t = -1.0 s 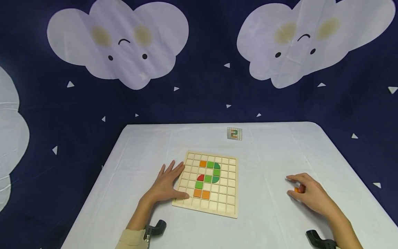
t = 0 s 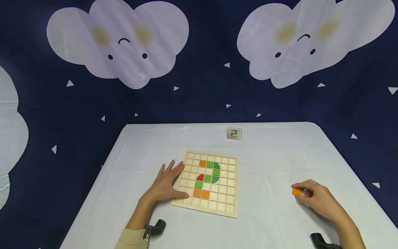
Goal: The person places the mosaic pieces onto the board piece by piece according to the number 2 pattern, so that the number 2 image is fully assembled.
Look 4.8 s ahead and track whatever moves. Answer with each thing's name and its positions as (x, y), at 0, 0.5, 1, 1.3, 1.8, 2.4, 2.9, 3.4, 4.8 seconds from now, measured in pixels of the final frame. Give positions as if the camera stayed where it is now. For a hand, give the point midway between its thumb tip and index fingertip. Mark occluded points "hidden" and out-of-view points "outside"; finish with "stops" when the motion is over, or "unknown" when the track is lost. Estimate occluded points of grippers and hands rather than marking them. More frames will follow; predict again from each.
orange square mosaic piece: (297, 192) (287, 188) (277, 185) (270, 184) (260, 185) (247, 187) (238, 189) (230, 191) hidden
right hand: (295, 192) (285, 190) (275, 185) (268, 185) (258, 185) (245, 188) (236, 191) (228, 193) unknown

